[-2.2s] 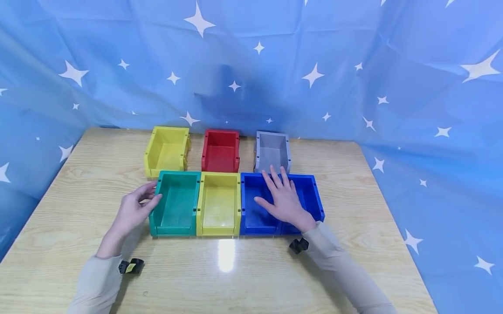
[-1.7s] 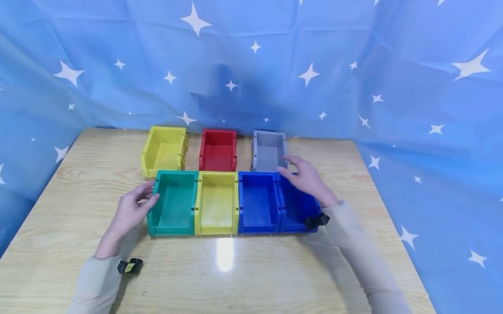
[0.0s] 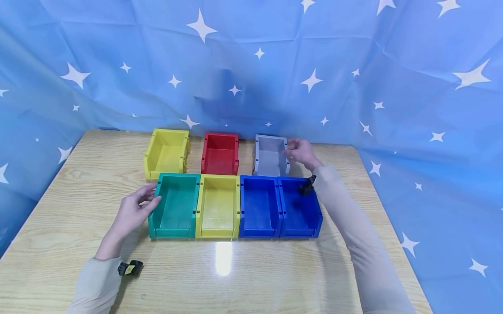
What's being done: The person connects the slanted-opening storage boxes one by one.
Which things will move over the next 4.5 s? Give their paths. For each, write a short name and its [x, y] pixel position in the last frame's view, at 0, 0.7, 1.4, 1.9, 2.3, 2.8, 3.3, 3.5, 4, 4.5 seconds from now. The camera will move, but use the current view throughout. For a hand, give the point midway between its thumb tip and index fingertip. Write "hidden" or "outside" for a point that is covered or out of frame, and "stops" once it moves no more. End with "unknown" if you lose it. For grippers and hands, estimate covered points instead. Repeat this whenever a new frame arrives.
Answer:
gray storage box: [272, 156] [284, 155] [317, 154] [337, 165] [344, 184] [343, 199] [342, 200] stops
right hand: [292, 148] [305, 145] [342, 142] [364, 153] [370, 170] [365, 184] stops

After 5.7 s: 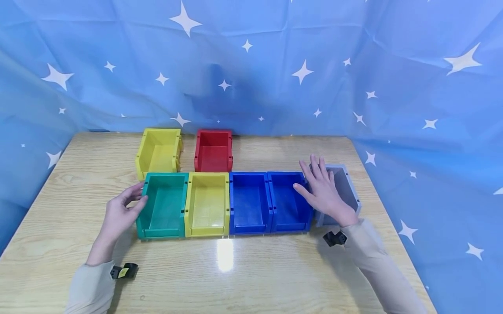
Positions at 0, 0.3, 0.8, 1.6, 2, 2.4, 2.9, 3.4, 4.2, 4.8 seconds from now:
gray storage box: [337, 194] [337, 193] [332, 197] [335, 204] [327, 205] stops
right hand: [304, 173] [302, 176] [296, 182] [299, 179] [301, 161] [291, 141] [267, 130] [245, 133] [234, 147] [233, 147]

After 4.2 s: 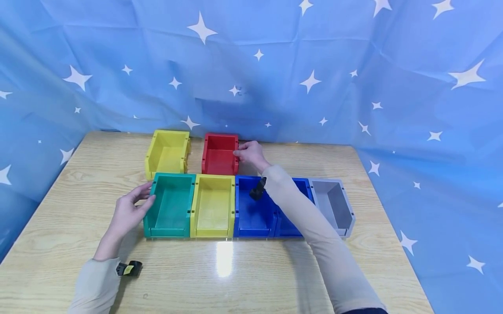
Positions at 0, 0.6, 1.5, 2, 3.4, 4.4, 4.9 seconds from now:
red storage box: [220, 154] [219, 155] [251, 142] [282, 140] [370, 188] [369, 198] [368, 198]
left hand: [159, 190] [159, 190] [159, 190] [159, 190] [158, 190] [148, 192] [148, 192]
right hand: [241, 151] [240, 151] [274, 136] [307, 134] [396, 179] [394, 188] [393, 188]

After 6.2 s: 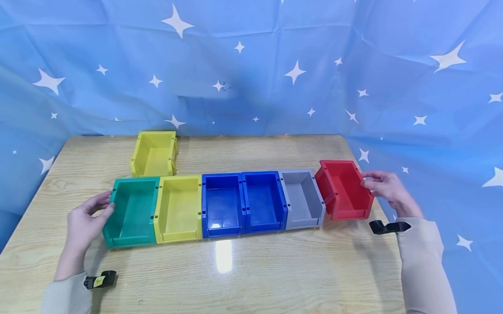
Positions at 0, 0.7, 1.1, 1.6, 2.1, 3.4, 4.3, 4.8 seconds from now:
green storage box: [132, 212] [119, 214] stops
red storage box: [344, 190] [335, 189] [334, 189] [335, 189] [333, 189] [337, 188] [331, 192] [327, 195]
left hand: [116, 198] [104, 201] stops
right hand: [368, 180] [359, 179] [358, 180] [358, 179] [357, 178] [298, 174] [296, 177] [313, 152]

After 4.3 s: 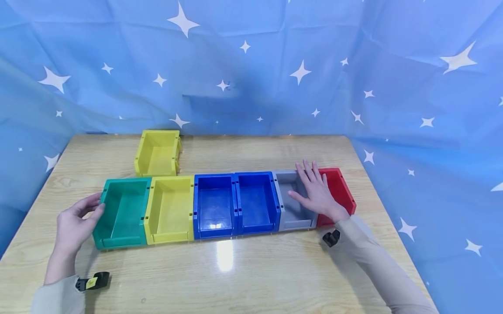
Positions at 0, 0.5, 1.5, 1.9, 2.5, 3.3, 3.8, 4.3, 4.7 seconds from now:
right hand: [300, 178] [317, 153] [264, 126] [240, 126] [201, 132] [180, 139] [181, 143] stops

